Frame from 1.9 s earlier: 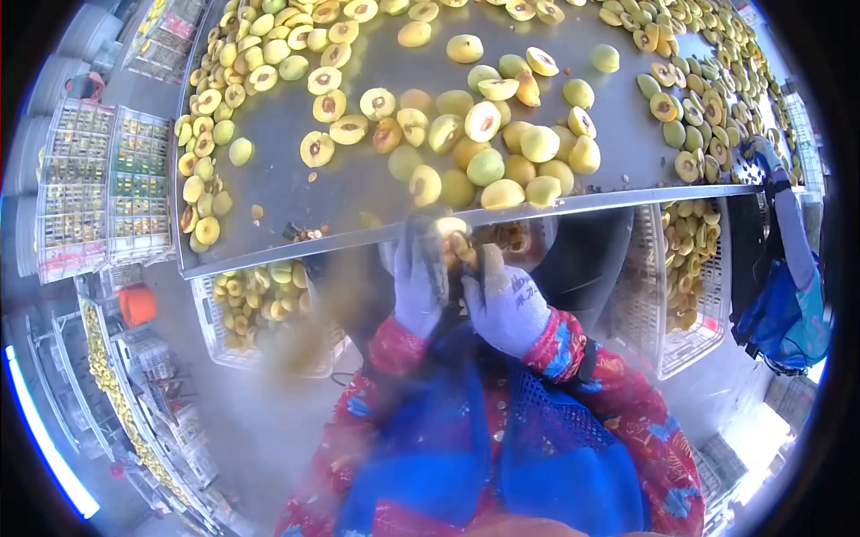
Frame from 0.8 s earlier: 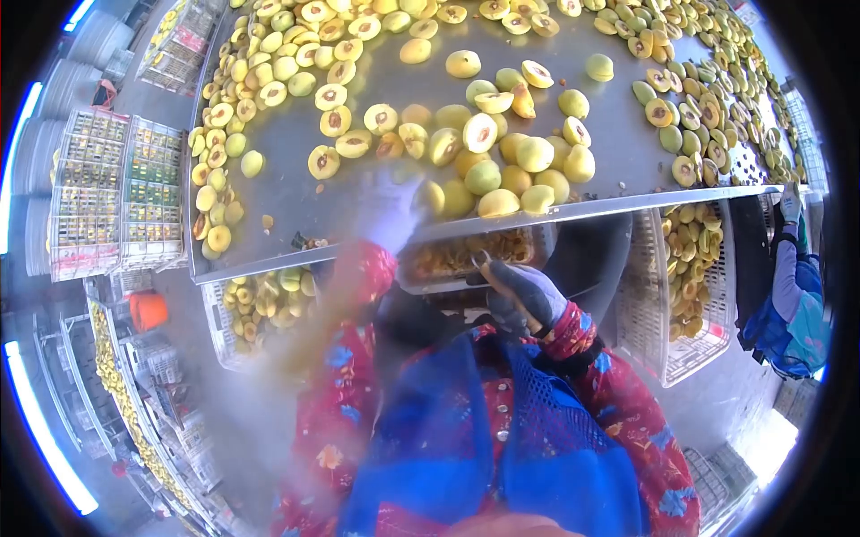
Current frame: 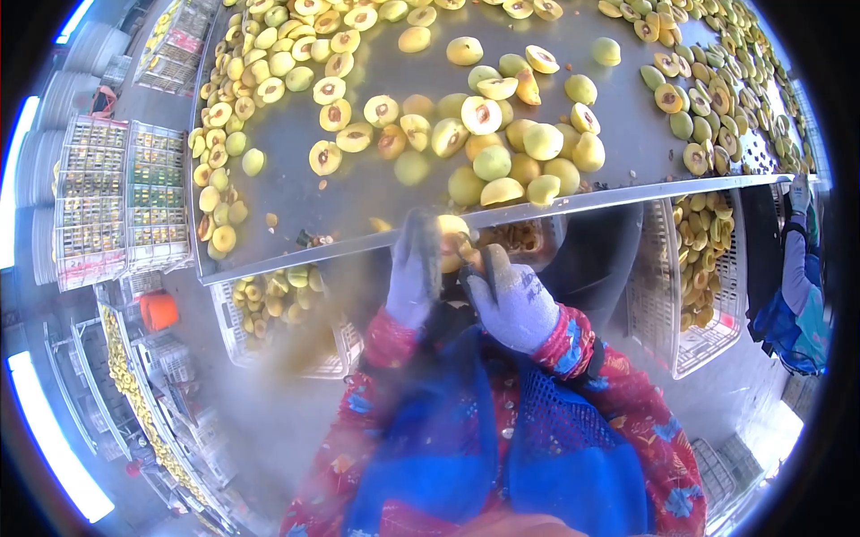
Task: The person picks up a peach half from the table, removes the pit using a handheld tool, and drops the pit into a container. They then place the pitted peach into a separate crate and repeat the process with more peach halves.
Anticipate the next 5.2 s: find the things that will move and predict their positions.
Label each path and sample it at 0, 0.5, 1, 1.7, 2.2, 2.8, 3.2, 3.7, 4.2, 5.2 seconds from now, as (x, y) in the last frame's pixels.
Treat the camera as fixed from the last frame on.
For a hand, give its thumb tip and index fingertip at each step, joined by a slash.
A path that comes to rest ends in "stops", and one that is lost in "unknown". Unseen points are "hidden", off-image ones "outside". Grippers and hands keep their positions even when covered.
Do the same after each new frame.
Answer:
wooden-handled pitting tool: (476, 263) (487, 282) (502, 276) (483, 265) (456, 268) (478, 289) (513, 289) (519, 285) (481, 263) (499, 286)
yellow peach half: (450, 239) (463, 245) (388, 254) hidden hidden hidden hidden hidden hidden hidden
yellow peach half: (325, 157) (325, 157) (325, 157) (357, 184) (433, 245) (461, 249) (412, 259) hidden hidden hidden
greenish peach half: (411, 168) (411, 168) (411, 168) (411, 168) (411, 168) (411, 168) (411, 168) (409, 165) (448, 236) (461, 246)
left hand: (444, 242)/(435, 214) (443, 238)/(446, 218) (391, 255)/(367, 232) (355, 173)/(351, 173) (400, 233)/(409, 219) (442, 237)/(446, 228) (402, 251)/(383, 229) (438, 183)/(409, 155) (431, 218)/(453, 212) (450, 245)/(437, 224)
right hand: (470, 281)/(482, 263) (485, 263)/(484, 291) (510, 260)/(500, 290) (480, 268)/(473, 279) (452, 287)/(463, 272) (465, 272)/(456, 304) (514, 258)/(493, 290) (515, 257)/(491, 278) (479, 284)/(491, 266) (494, 259)/(488, 285)

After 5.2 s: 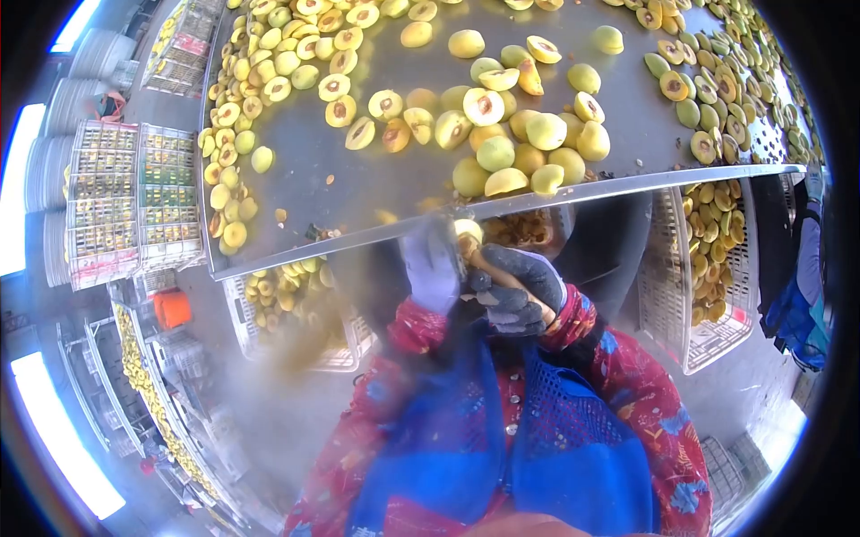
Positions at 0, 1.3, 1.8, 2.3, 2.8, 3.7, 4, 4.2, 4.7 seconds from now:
wooden-handled pitting tool: (500, 275) (539, 272) (565, 257) (505, 238) (487, 251) (504, 255) (493, 263) (488, 265) (506, 286)
yellow peach half: (419, 125) (419, 125) (419, 125) (435, 176) (470, 228) (464, 234) (466, 247) (472, 243) (488, 241)
left hand: (454, 236)/(440, 215) (390, 176)/(376, 127) (422, 135)/(426, 95) (429, 169)/(430, 161) (450, 222)/(452, 199) (461, 230)/(458, 208) (483, 251)/(453, 211) (473, 245)/(453, 216) (474, 230)/(475, 217)
right hand: (496, 248)/(488, 274) (538, 245)/(521, 274) (569, 233)/(556, 259) (505, 255)/(504, 233) (477, 272)/(492, 254) (503, 277)/(506, 265) (488, 280)/(498, 272) (481, 281)/(490, 274) (499, 263)/(488, 292)

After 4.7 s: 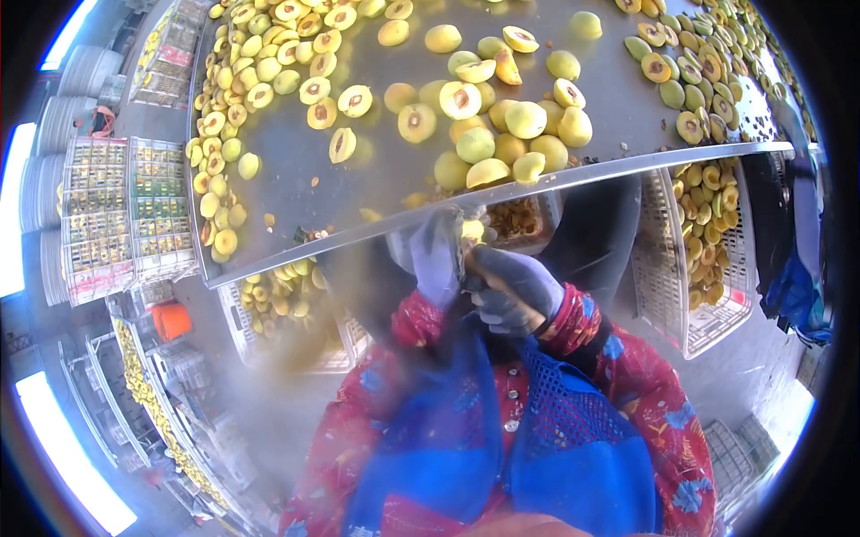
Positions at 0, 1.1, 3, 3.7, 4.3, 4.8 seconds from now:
wooden-handled pitting tool: (489, 277) (492, 256) (464, 251) (468, 256) (491, 282) (495, 270)
yellow peach half: (343, 145) (343, 145) (452, 229) (447, 241) (460, 240) (438, 243)
left hand: (455, 222)/(456, 209) (317, 164)/(290, 164) (435, 222)/(436, 209) (449, 246)/(428, 210) (454, 237)/(451, 220) (406, 219)/(438, 214)
right hand: (481, 253)/(471, 283) (491, 234)/(474, 252) (462, 274)/(472, 261) (462, 272)/(471, 266) (482, 249)/(486, 283) (489, 243)/(482, 286)

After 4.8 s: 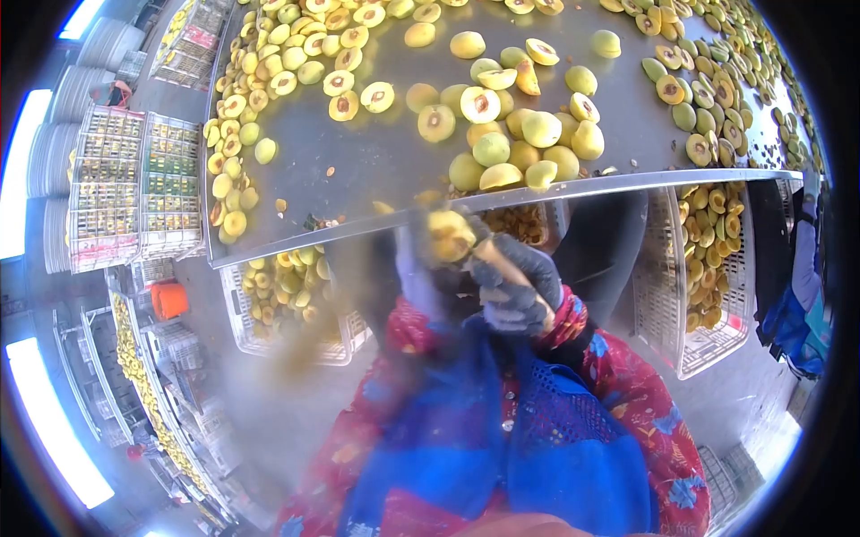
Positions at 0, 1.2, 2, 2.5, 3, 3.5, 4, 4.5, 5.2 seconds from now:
wooden-handled pitting tool: (504, 266) (537, 256) (517, 245) (488, 237) (474, 242) (501, 275) (517, 264) (515, 256) (512, 234)
yellow peach half: (435, 124) (435, 124) (429, 147) (462, 214) (461, 216) (478, 232) hidden hidden hidden
pale yellow peach half: (480, 105) (480, 105) (480, 105) (480, 105) (480, 105) (480, 105) (480, 105) (484, 103) (479, 201)
left hand: (421, 211)/(452, 211) (318, 252)/(284, 240) (433, 153)/(429, 132) (447, 212)/(456, 190) (438, 207)/(446, 194) (458, 224)/(472, 212) (314, 243)/(294, 241) (491, 109)/(470, 84) (457, 206)/(455, 178)
right hand: (500, 241)/(491, 280) (534, 228)/(525, 258) (514, 261)/(506, 234) (480, 259)/(491, 244) (465, 253)/(476, 261) (494, 245)/(485, 278) (512, 233)/(492, 255) (514, 257)/(495, 258) (513, 242)/(510, 243)

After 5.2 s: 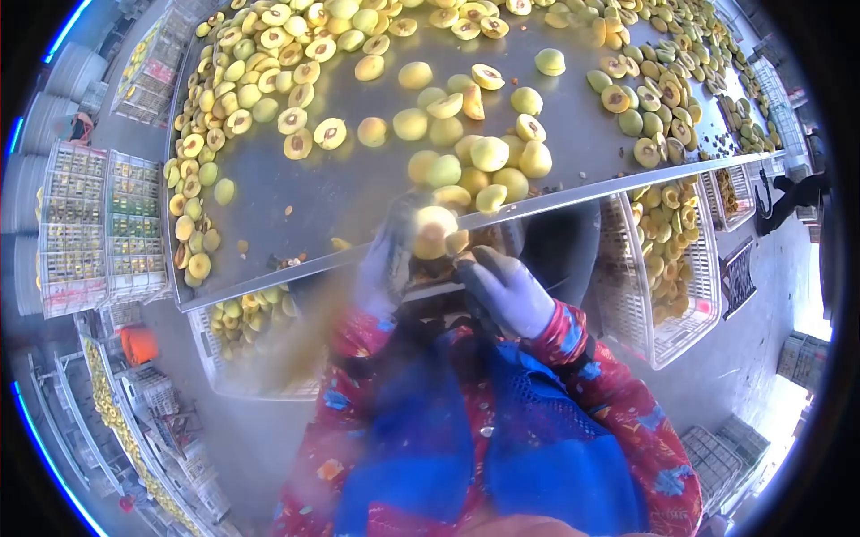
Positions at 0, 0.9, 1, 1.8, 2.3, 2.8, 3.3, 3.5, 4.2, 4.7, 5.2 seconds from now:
wooden-handled pitting tool: (466, 260) (484, 293) (475, 286) (446, 293) (450, 279) (445, 305) (464, 309) (467, 304) (480, 283) (467, 260) (439, 278)
pale yellow peach half: (433, 231) (424, 258) (422, 258) (432, 265) (420, 260) (424, 263) (437, 266) (437, 265) hidden hidden hidden
yellow-green peach half: (417, 204) (417, 204) (417, 204) (417, 204) (417, 204) (417, 204) (417, 204) (417, 204) (416, 198) (393, 220) (432, 256)
left hand: (413, 238)/(409, 211) (430, 258)/(426, 236) (430, 270)/(413, 237) (409, 262)/(409, 243) (440, 278)/(421, 245) (430, 278)/(407, 240) (422, 258)/(422, 247) (422, 261)/(417, 245) (428, 216)/(413, 181) (372, 215)/(381, 203) (410, 246)/(406, 227)
right hand: (468, 269)/(465, 270) (483, 262)/(464, 290) (467, 283)/(457, 295) (441, 303)/(443, 304) (448, 291)/(447, 290) (438, 296)/(433, 303) (453, 278)/(445, 306) (459, 274)/(453, 302) (476, 260)/(455, 275) (472, 269)/(467, 263) (435, 291)/(445, 294)

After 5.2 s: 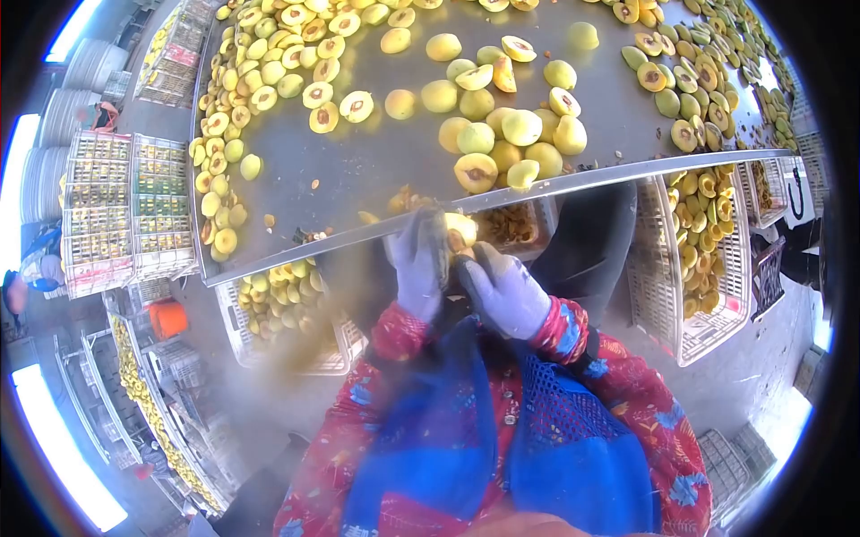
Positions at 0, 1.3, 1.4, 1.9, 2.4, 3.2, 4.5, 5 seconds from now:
wooden-handled pitting tool: (465, 255) hidden hidden (514, 238) (461, 301) (469, 333) (473, 245) (445, 227)
yellow peach half: (476, 172) (493, 192) (482, 213) (482, 236) (438, 290) (469, 279) (370, 133) (414, 197)
left hand: (435, 221)/(432, 201) (497, 213)/(477, 183) (490, 233)/(486, 214) (484, 249)/(482, 227) (409, 283)/(442, 272) (452, 289)/(455, 270) (373, 130)/(368, 120) (373, 182)/(403, 180)
right hand: (460, 269)/(471, 273) (522, 218)/(525, 191) (504, 227)/(514, 202) (496, 257)/(499, 233) (459, 316)/(470, 304) (480, 304)/(461, 348) (462, 245)/(466, 254) (465, 253)/(440, 231)

